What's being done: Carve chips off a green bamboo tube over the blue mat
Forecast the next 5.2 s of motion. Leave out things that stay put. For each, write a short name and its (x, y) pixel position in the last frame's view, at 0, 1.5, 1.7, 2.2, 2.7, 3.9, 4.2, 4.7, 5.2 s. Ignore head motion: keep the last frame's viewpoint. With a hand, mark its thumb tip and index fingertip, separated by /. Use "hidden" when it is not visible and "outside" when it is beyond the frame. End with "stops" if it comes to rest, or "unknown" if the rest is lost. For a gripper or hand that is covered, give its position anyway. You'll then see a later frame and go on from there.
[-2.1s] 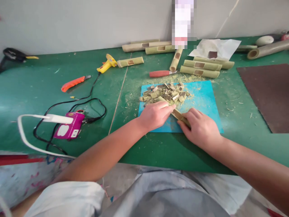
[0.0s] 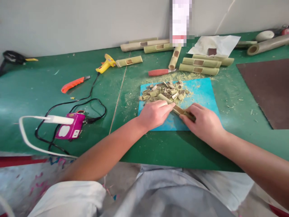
left hand: (172, 108)/(174, 104) (172, 109)/(175, 104) (172, 109)/(174, 105) (166, 101)/(168, 97) (164, 100)/(166, 98) (164, 101)/(166, 98) (169, 106)/(171, 103) (171, 107)/(173, 104) (172, 111)/(175, 106)

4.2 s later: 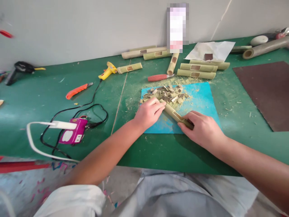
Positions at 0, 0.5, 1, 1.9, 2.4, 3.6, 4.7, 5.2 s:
left hand: (168, 111)/(170, 108) (170, 112)/(171, 109) (171, 115)/(174, 111) (171, 116)/(174, 111) (171, 116)/(174, 111) (157, 103)/(161, 100) (167, 111)/(169, 107) (163, 109)/(166, 105)

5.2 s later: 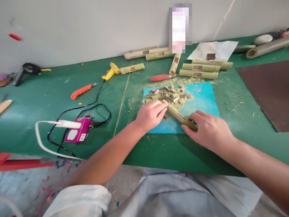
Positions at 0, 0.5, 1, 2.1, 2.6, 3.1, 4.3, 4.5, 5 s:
green bamboo tube with a cut slot: (180, 117) (180, 113) (181, 111) (202, 89) (214, 64) (209, 71) (217, 74) (212, 78) (186, 116)
small brown sandpaper piece: (164, 102) (151, 100) hidden hidden hidden hidden (156, 100) stops
left hand: (165, 108)/(168, 105) (153, 99)/(156, 95) (167, 112)/(167, 99) (167, 109)/(170, 95) (160, 104)/(163, 91) (158, 103)/(162, 91) (158, 102)/(161, 92) (159, 103)/(162, 94) (159, 102)/(161, 97)
right hand: (185, 125)/(191, 123) (191, 117)/(192, 114) (194, 112)/(193, 110) (209, 91)/(213, 79) (215, 61)/(214, 59) (213, 67)/(216, 69) (222, 71)/(224, 71) (222, 68)/(219, 72) (193, 98)/(192, 100)

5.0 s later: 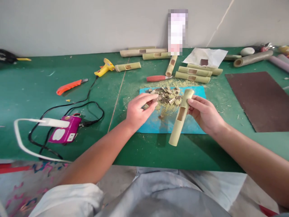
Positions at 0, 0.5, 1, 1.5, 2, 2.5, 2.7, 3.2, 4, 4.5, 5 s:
green bamboo tube with a cut slot: (181, 117) (198, 108) (184, 116) (182, 117) (184, 117) (182, 118) (179, 118) (178, 117) stops
small brown sandpaper piece: (155, 100) (156, 100) (157, 105) (157, 105) (158, 107) (159, 107) (159, 105) (159, 107) (162, 113) (164, 116) (163, 116)
left hand: (156, 103)/(159, 98) (156, 102)/(159, 98) (159, 105)/(161, 105) (159, 105)/(160, 106) (160, 107)/(162, 108) (159, 108)/(164, 106) (159, 107)/(163, 104) (156, 107)/(160, 104) (159, 110)/(163, 113) (161, 118)/(164, 119) (162, 117)/(165, 117)
right hand: (188, 100)/(187, 101) (187, 101)/(181, 97) (173, 121)/(165, 116) (183, 121)/(179, 111) (188, 120)/(186, 113) (184, 121)/(181, 116) (180, 120)/(178, 116) (182, 119)/(180, 114) (184, 118)/(177, 113) (183, 117)/(175, 114) (182, 118)/(175, 114)

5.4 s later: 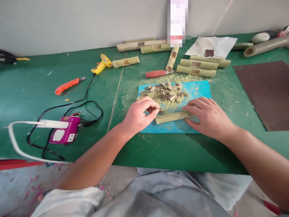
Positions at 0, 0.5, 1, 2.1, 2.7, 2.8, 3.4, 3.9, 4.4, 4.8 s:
green bamboo tube with a cut slot: (179, 115) (178, 110) (174, 114) stops
small brown sandpaper piece: (159, 110) (151, 100) (156, 99) (159, 100) hidden hidden hidden hidden hidden hidden
left hand: (158, 109)/(159, 111) (150, 100)/(150, 99) (157, 99)/(160, 98) (160, 102)/(162, 97) (163, 105)/(165, 103) stops
right hand: (187, 117)/(183, 110) (184, 119)/(187, 121) (178, 121)/(180, 121) (177, 122)/(180, 124) (177, 122)/(181, 125) stops

